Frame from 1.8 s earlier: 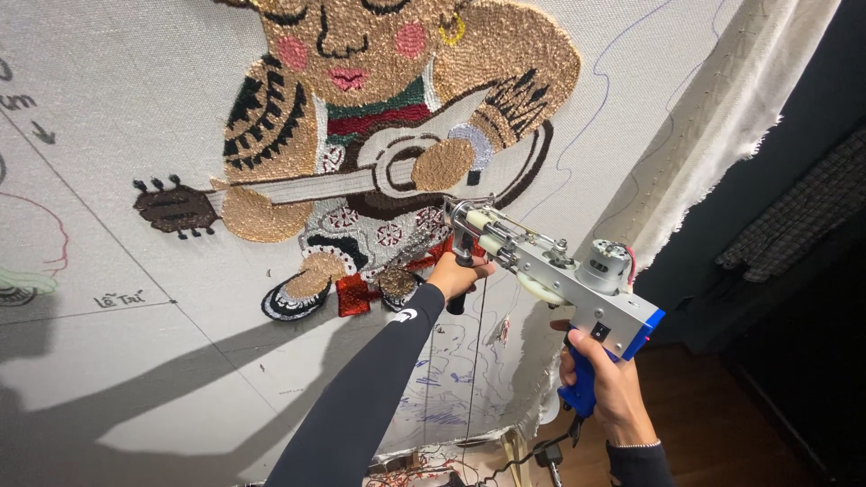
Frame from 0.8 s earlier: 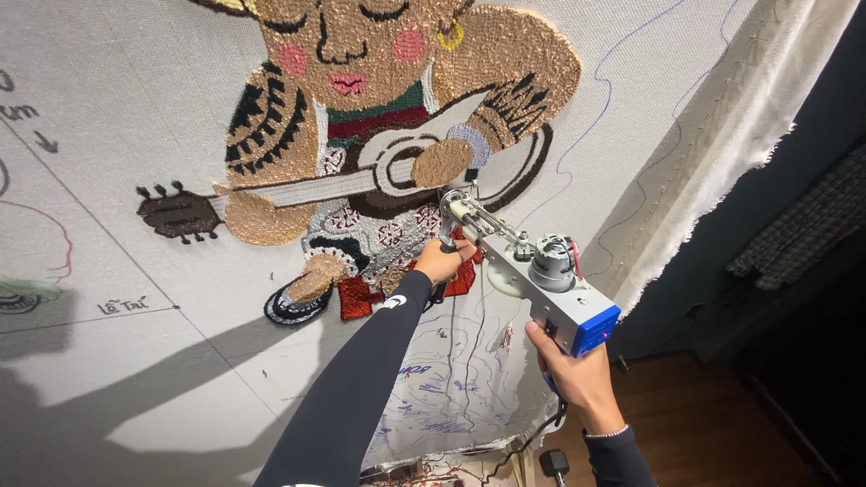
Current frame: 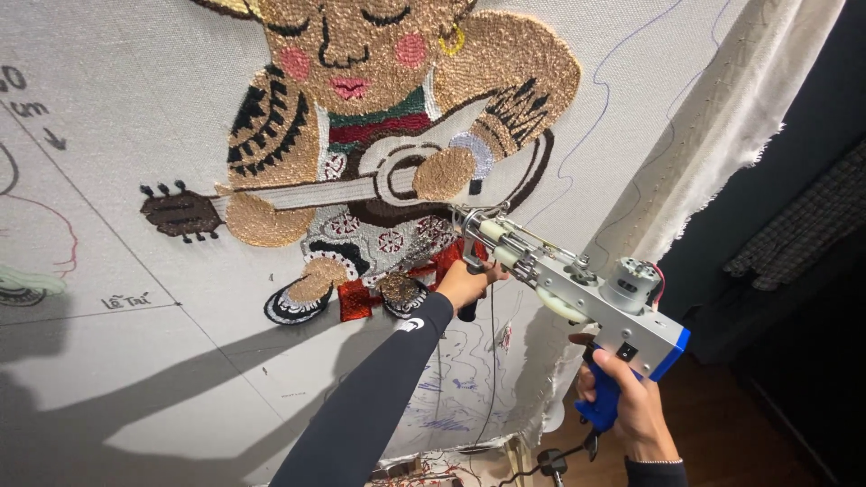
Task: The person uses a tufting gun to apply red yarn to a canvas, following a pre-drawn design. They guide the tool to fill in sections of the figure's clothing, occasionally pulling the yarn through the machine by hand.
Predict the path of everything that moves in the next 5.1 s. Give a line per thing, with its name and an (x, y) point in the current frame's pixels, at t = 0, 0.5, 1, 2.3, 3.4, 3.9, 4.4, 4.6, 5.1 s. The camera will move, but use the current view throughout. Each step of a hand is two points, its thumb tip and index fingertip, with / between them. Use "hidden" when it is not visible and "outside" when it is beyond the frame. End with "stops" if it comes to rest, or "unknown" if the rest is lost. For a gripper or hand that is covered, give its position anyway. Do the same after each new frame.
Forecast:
silver and blue tufting gun: (590, 303) (591, 305) (583, 299) (544, 282) (589, 295) (584, 297) (576, 292) (566, 292) (608, 315)
left hand: (504, 271)/(504, 276) (504, 285)/(493, 287) (500, 280)/(496, 279) (470, 249)/(470, 248) (502, 268)/(502, 265) (502, 276)/(498, 270) (497, 271)/(493, 267) (491, 267)/(489, 264) (489, 284)/(483, 263)
right hand: (599, 352)/(581, 343) (601, 354)/(580, 344) (592, 349)/(572, 340) (525, 325)/(530, 332) (599, 345)/(576, 337) (595, 348)/(571, 341) (582, 341)/(562, 335) (570, 339)/(553, 333) (623, 363)/(600, 355)

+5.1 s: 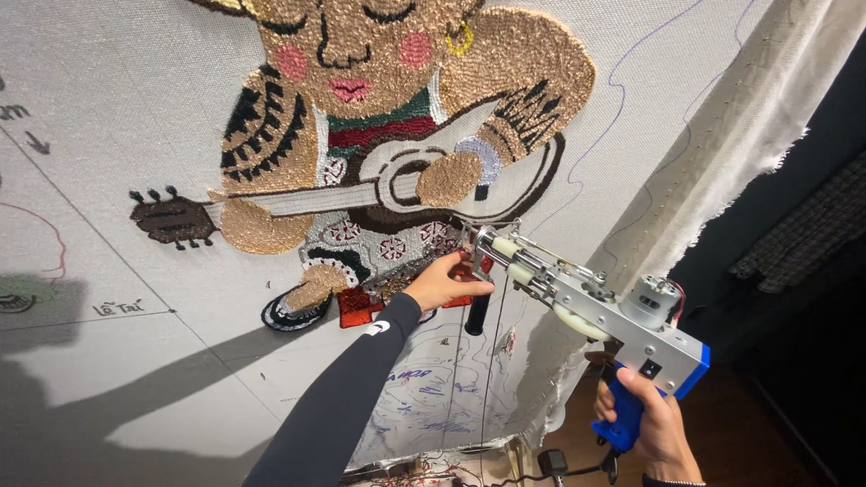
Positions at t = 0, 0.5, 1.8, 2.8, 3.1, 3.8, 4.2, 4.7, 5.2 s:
silver and blue tufting gun: (609, 321) (603, 319) (580, 306) (543, 292) (544, 294) (563, 294) (602, 309) (593, 301) (584, 296)
left hand: (488, 288)/(482, 266) (452, 214)/(444, 214) (496, 292)/(483, 277) (455, 258)/(444, 272) (456, 256)/(447, 270) (474, 260)/(472, 256) (506, 275)/(508, 272) (502, 278)/(504, 277) (499, 278)/(501, 278)
right hand: (624, 371)/(600, 362) (619, 371)/(593, 359) (587, 360)/(569, 351) (527, 340)/(530, 349) (527, 341)/(530, 347) (563, 346)/(558, 344) (618, 362)/(581, 349) (607, 357)/(574, 348) (598, 349)/(567, 342)

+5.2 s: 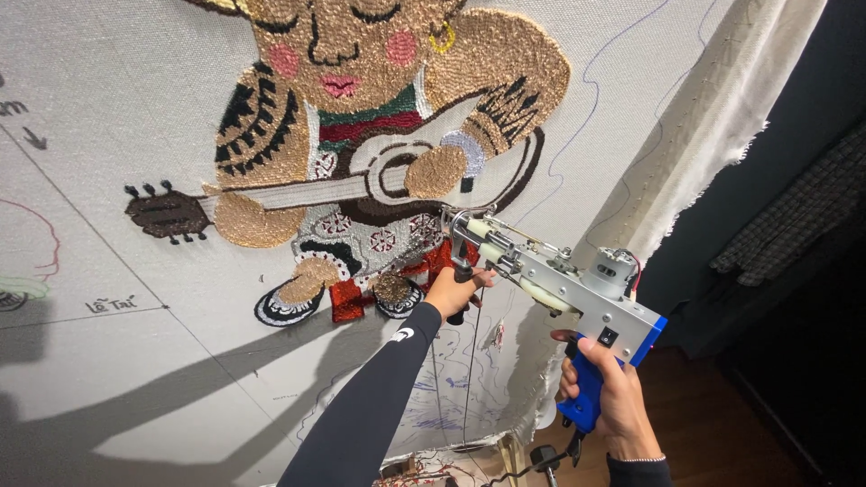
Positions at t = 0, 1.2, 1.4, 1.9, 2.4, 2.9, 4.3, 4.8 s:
silver and blue tufting gun: (572, 291) (541, 283) (542, 284) (572, 292) (549, 310) (406, 315) (396, 331) (398, 340)
left hand: (490, 276)/(492, 276) (463, 252)/(466, 256) (466, 250)/(465, 262) (483, 260)/(474, 257) (459, 292)/(463, 299) (343, 343)/(350, 349) (333, 366)/(341, 370) (335, 375)/(344, 379)
right hand: (586, 341)/(556, 335) (526, 328)/(520, 333) (528, 329)/(522, 335) (580, 345)/(558, 336) (622, 356)/(556, 344) (459, 227)/(456, 228) (451, 230)/(456, 231) (437, 245)/(450, 212)

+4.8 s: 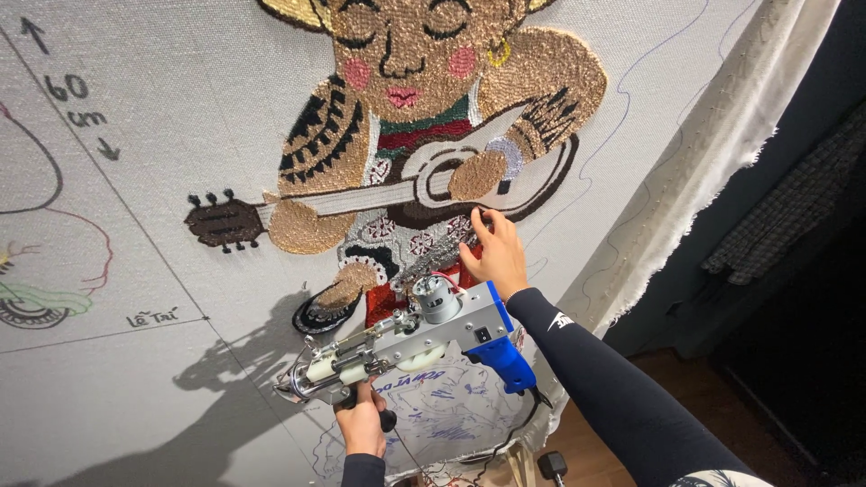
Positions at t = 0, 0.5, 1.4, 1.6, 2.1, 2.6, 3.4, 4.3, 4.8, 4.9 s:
silver and blue tufting gun: (424, 337) (440, 332) (587, 305) (599, 307) (620, 303) (614, 296) (590, 283) (572, 281) stops
left hand: (365, 374)/(373, 378) (376, 364)/(381, 367) (487, 298)/(489, 305) (502, 296)/(500, 305) (530, 284)/(525, 282) (530, 277)/(524, 280) (513, 263)/(508, 264) (490, 254)/(492, 258) stops
right hand: (464, 242)/(475, 211) (495, 272)/(486, 275) (603, 346)/(594, 353) (615, 348)/(605, 354) (623, 342)/(616, 347) (619, 333)/(613, 337) (584, 317)/(588, 321) (560, 313)/(560, 322) stops

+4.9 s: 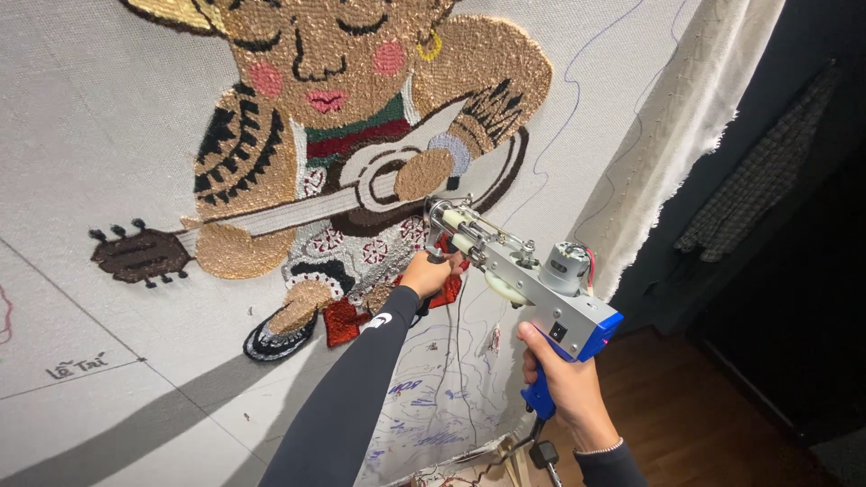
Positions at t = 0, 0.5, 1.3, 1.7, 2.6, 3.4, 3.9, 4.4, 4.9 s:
silver and blue tufting gun: (544, 288) (569, 298) (582, 306) (575, 301) (544, 288) (565, 295) (587, 311) (580, 307) (557, 291)
left hand: (461, 257)/(460, 264) (478, 266)/(476, 259) (498, 285)/(491, 276) (493, 285)/(489, 277) (473, 267)/(470, 262) (481, 269)/(480, 262) (500, 288)/(498, 284) (497, 289)/(491, 283) (483, 274)/(477, 270)
right hand: (524, 329)/(526, 339) (565, 344)/(551, 342) (581, 351)/(565, 352) (577, 346)/(560, 349) (528, 331)/(533, 340) (562, 339)/(548, 339) (590, 355)/(572, 355) (583, 351)/(567, 352) (551, 336)/(543, 339)

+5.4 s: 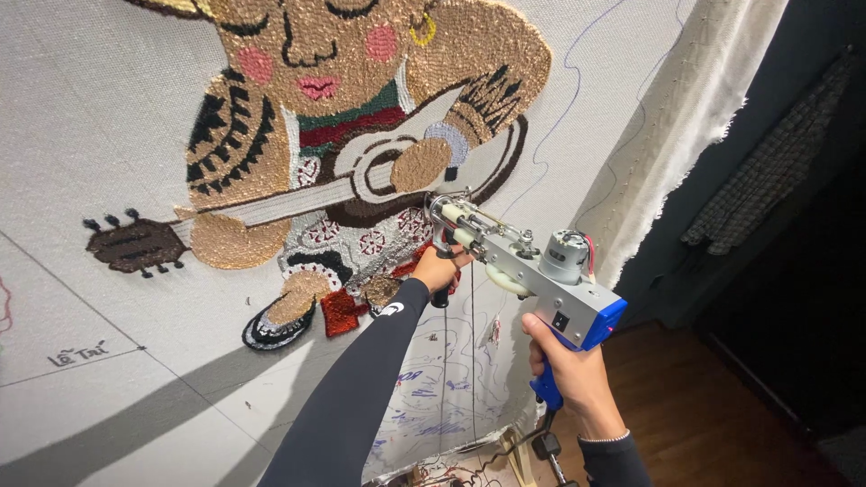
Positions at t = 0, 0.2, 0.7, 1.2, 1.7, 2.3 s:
silver and blue tufting gun: (543, 277) (540, 276) (546, 276) (593, 297) (615, 311) (611, 309)
left hand: (475, 256)/(472, 255) (473, 254)/(469, 250) (472, 253)/(470, 248) (496, 268)/(497, 261) (447, 227)/(434, 226) (438, 208)/(433, 213)
right hand: (527, 321)/(532, 324) (524, 317)/(529, 322) (530, 316)/(529, 324) (596, 340)/(574, 340) (615, 353)/(591, 349) (615, 355)/(591, 353)

